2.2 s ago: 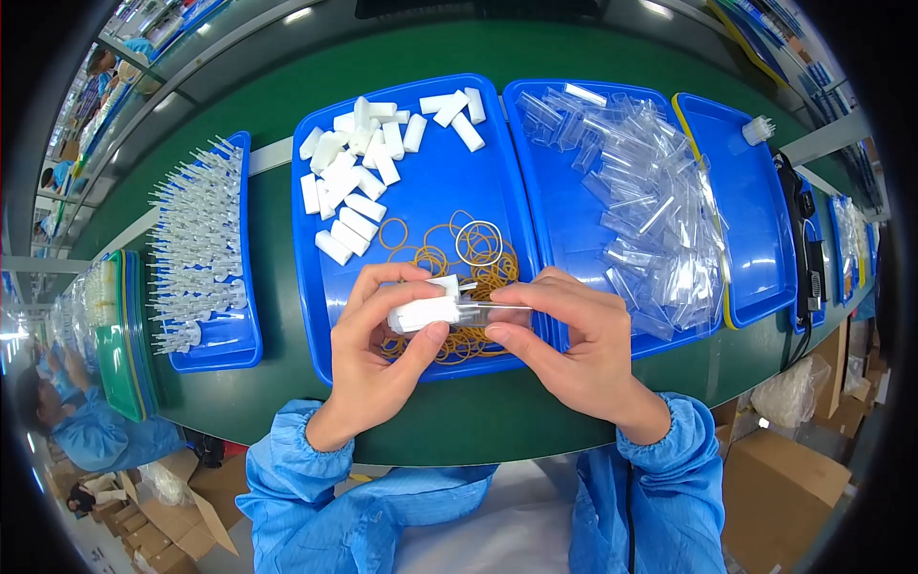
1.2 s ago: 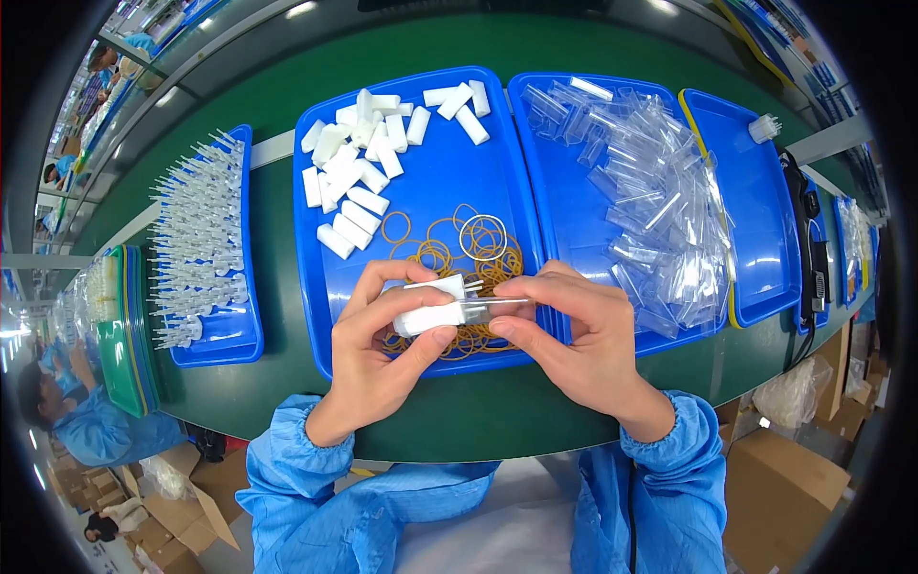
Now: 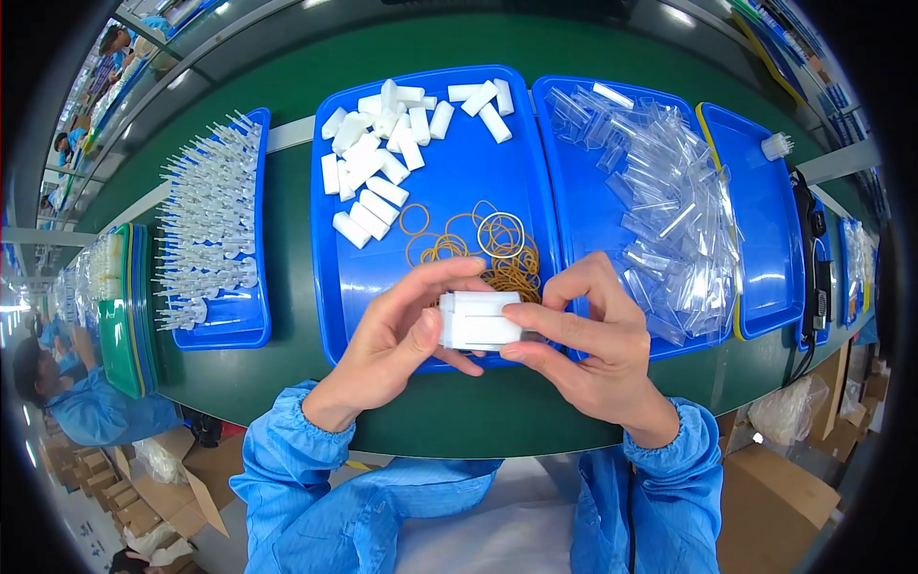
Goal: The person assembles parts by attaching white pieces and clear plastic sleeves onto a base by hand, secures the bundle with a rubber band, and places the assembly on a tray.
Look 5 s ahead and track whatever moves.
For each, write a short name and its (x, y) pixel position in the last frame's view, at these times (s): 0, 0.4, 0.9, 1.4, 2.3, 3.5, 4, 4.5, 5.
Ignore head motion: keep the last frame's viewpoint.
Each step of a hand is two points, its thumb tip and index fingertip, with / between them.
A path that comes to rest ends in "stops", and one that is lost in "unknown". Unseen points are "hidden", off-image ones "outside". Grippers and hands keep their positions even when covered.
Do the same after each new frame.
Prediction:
white cylindrical pronged assembly: (476, 320) (462, 296) (456, 299) (456, 295) (457, 292) (447, 296) (447, 300) (449, 293) (475, 311)
clear plastic sleeve: hidden hidden hidden (609, 211) (539, 286) (518, 306) (515, 299) (515, 304) (505, 325)
left hand: (438, 313)/(478, 263) (416, 279)/(458, 261) (447, 297)/(464, 265) (452, 302)/(465, 266) (457, 315)/(467, 269) (464, 318)/(465, 279) (462, 321)/(465, 284) (424, 301)/(439, 241) (429, 297)/(474, 261)
right hand: (511, 357)/(512, 314) (569, 274)/(582, 233) (648, 223)/(638, 203) (618, 228)/(606, 189) (553, 300)/(561, 269) (530, 330)/(540, 295) (526, 318)/(536, 285) (531, 325)/(534, 287) (517, 348)/(517, 304)

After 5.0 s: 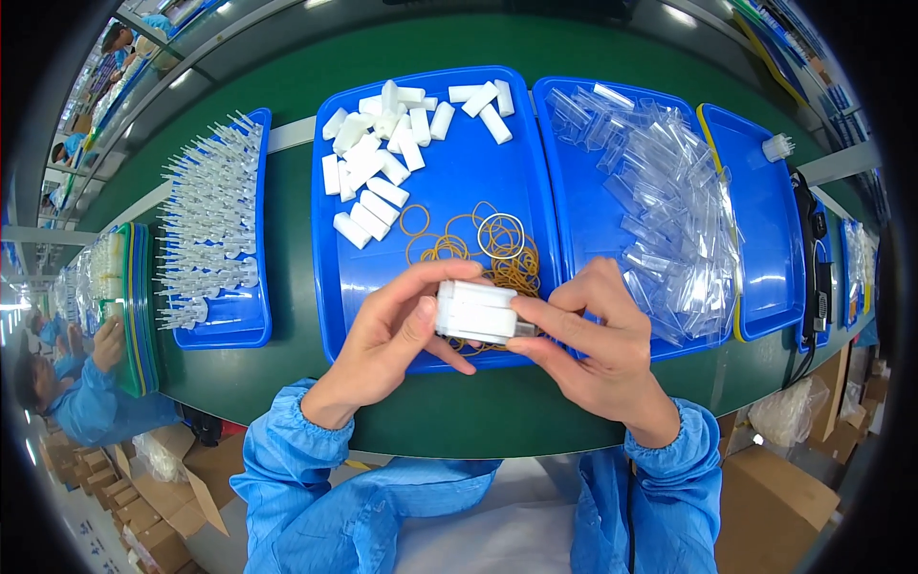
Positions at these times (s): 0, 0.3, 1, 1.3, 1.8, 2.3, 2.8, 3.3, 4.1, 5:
white cylindrical pronged assembly: (475, 311) (481, 308) (456, 300) (465, 304) (459, 304) (454, 304) (451, 309) (452, 310) (452, 305) (470, 311)
clear plastic sleeve: hidden hidden hidden (614, 312) (546, 312) (530, 309) (526, 314) (521, 310) (519, 313) (517, 318)
left hand: (429, 297)/(474, 262) (437, 297)/(479, 273) (437, 297)/(460, 269) (452, 314)/(470, 273) (459, 328)/(468, 281) (462, 330)/(462, 285) (467, 331)/(468, 292) (463, 333)/(466, 299) (465, 332)/(470, 293) (422, 300)/(455, 241)
right hand: (517, 349)/(517, 305) (516, 346)/(520, 297) (633, 295)/(643, 295) (597, 315)/(606, 293) (550, 321)/(546, 283) (535, 319)/(534, 286) (533, 323)/(536, 294) (530, 316)/(531, 287) (529, 331)/(527, 298) (529, 340)/(531, 299)

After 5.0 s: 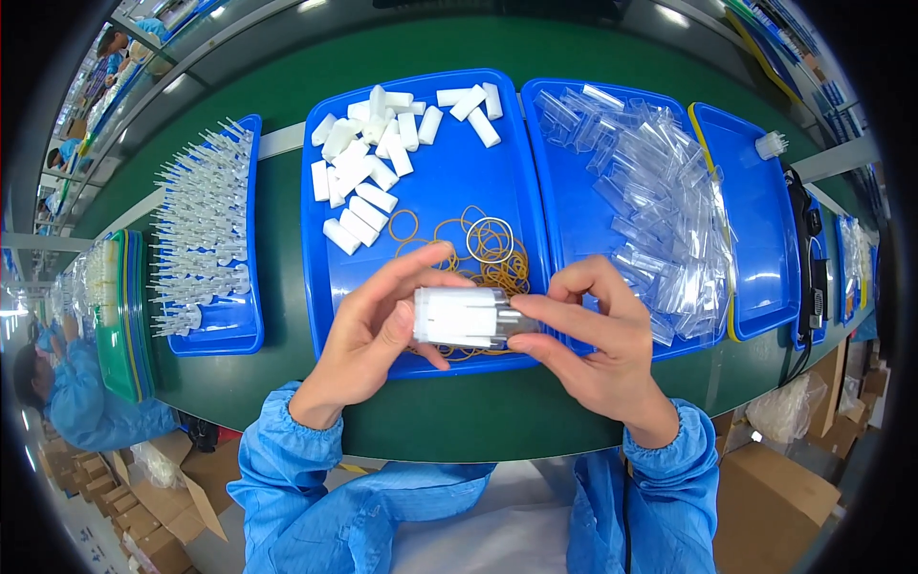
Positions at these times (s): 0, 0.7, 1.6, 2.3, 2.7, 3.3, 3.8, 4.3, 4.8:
white cylindrical pronged assembly: (458, 316) (419, 259) (457, 285) (355, 236) (381, 258) (425, 305) (443, 329) (453, 288) (474, 327)
yellow rubber band: hidden hidden hidden (454, 297) (472, 286) (513, 292) (440, 336) (438, 376) (478, 335)
left hand: (408, 305)/(442, 246) (373, 259)/(404, 231) (417, 294)/(436, 256) (343, 233)/(357, 203) (363, 253)/(387, 224) (400, 291)/(432, 269) (435, 333)/(437, 294) (435, 275)/(435, 264) (491, 365)/(435, 334)
right hand: (518, 343)/(518, 303) (495, 344)/(503, 310) (463, 330)/(493, 245) (474, 314)/(460, 308) (501, 296)/(499, 285) (503, 331)/(525, 244) (440, 376)/(479, 303) (429, 439)/(387, 442) (467, 452)/(523, 254)

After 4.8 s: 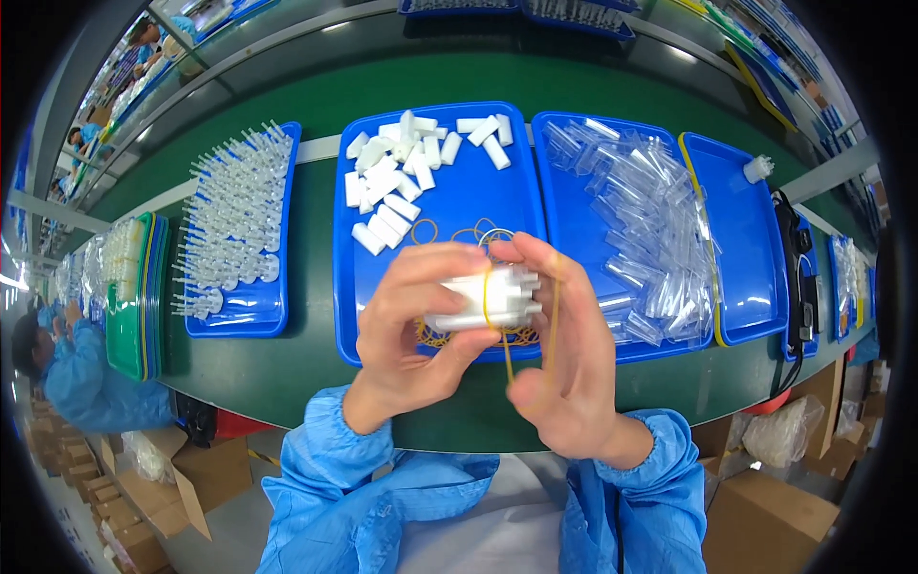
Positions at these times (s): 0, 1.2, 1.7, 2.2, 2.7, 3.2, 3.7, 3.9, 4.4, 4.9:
white cylindrical pronged assembly: (485, 298) (482, 360) (476, 358) (477, 355) (479, 345) (488, 327) (499, 312) (507, 311) (713, 163) (743, 161)
yellow rubber band: (489, 298) (459, 357) (451, 356) (462, 346) (474, 337) (485, 328) (487, 315) (489, 314) (703, 165) hidden
left hand: (497, 337)/(454, 298) (518, 374)/(526, 306) (521, 370)/(510, 340) (514, 376)/(501, 346) (506, 369)/(498, 331) (500, 360)/(489, 301) (493, 350)/(493, 280) (499, 350)/(496, 276) (488, 335)/(490, 286) (483, 326)/(487, 294)
right hand: (477, 398)/(525, 241) (471, 396)/(478, 335) (454, 392)/(474, 335) (456, 391)/(483, 335) (465, 391)/(467, 323) (504, 356)/(507, 292) (509, 335)/(519, 277) (508, 338)/(521, 279) (710, 169)/(724, 151) (741, 156)/(755, 143)

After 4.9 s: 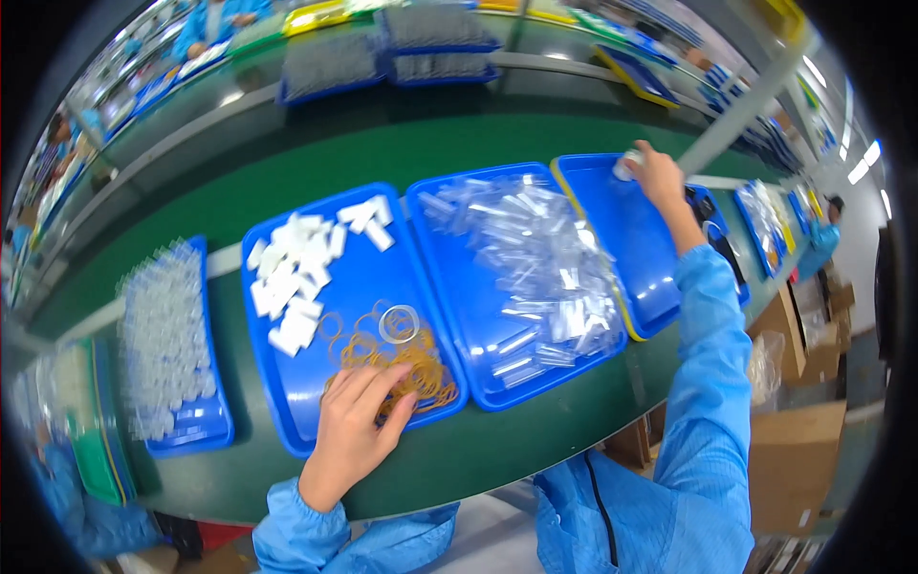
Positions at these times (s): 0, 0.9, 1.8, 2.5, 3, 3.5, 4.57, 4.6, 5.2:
translucent pronged base: hidden (140, 446) (160, 420) (194, 415) (361, 351) (378, 343) (393, 361) (392, 362) (307, 321)
white wedge piece: hidden (324, 247) (381, 357) (427, 373) (455, 334) (457, 322) (430, 357) (429, 358) (329, 315)
left hand: (408, 396)/(403, 368) (287, 373)/(278, 362) (180, 410)/(168, 418) (227, 417)/(203, 392) (384, 358)/(372, 326) (371, 367)/(363, 331) (402, 386)/(390, 348) (403, 386)/(391, 348) (309, 333)/(305, 308)
right hand: (627, 161)/(638, 143) (332, 265)/(336, 246) (390, 352)/(378, 338) (440, 374)/(438, 365) (467, 334)/(462, 320) (470, 324)/(463, 304) (451, 356)/(441, 334) (450, 358)/(441, 333) (446, 338)/(442, 324)

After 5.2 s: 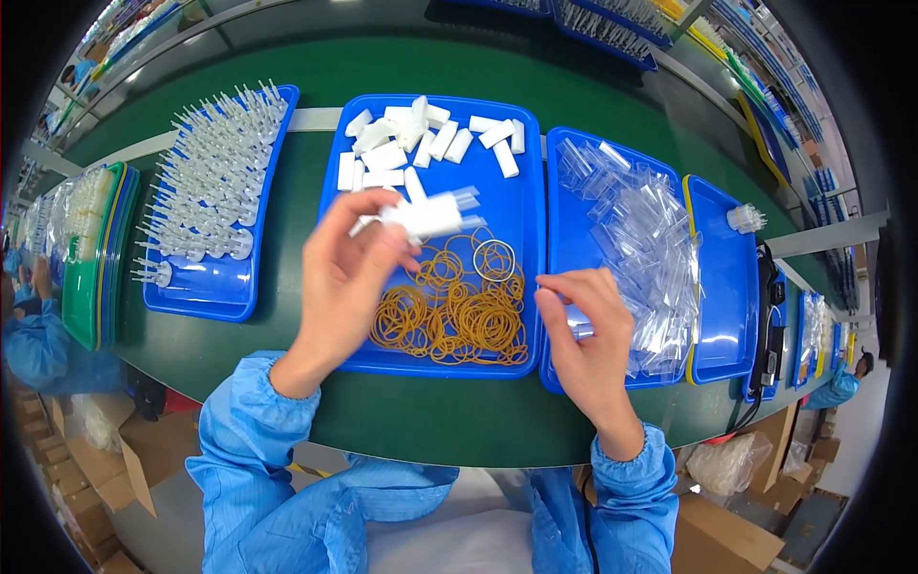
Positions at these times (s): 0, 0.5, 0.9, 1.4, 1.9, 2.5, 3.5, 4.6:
translucent pronged base: (417, 217) (343, 167) (394, 198) (474, 279) (472, 277) (477, 283) (477, 289) (426, 223)
white wedge piece: (429, 220) (352, 170) (405, 208) (479, 296) (477, 292) (484, 299) (490, 304) (435, 233)
white wedge piece: (415, 185) (418, 184) (490, 232) (560, 279) (557, 281) (554, 285) (492, 292) (429, 217)
white wedge piece: (505, 159) (505, 159) (505, 159) (505, 159) (505, 159) (505, 159) (505, 159) (516, 210)
left hand: (398, 232)/(401, 201) (317, 175)/(323, 156) (372, 208)/(380, 176) (448, 292)/(454, 253) (450, 297)/(453, 254) (457, 302)/(459, 259) (466, 313)/(465, 268) (400, 231)/(404, 202)
right hand: (540, 297)/(544, 281) (427, 197)/(440, 186) (495, 255)/(497, 239) (573, 277)/(567, 265) (570, 279)/(561, 270) (570, 280)/(559, 273) (523, 312)/(523, 288) (521, 226)/(520, 210)

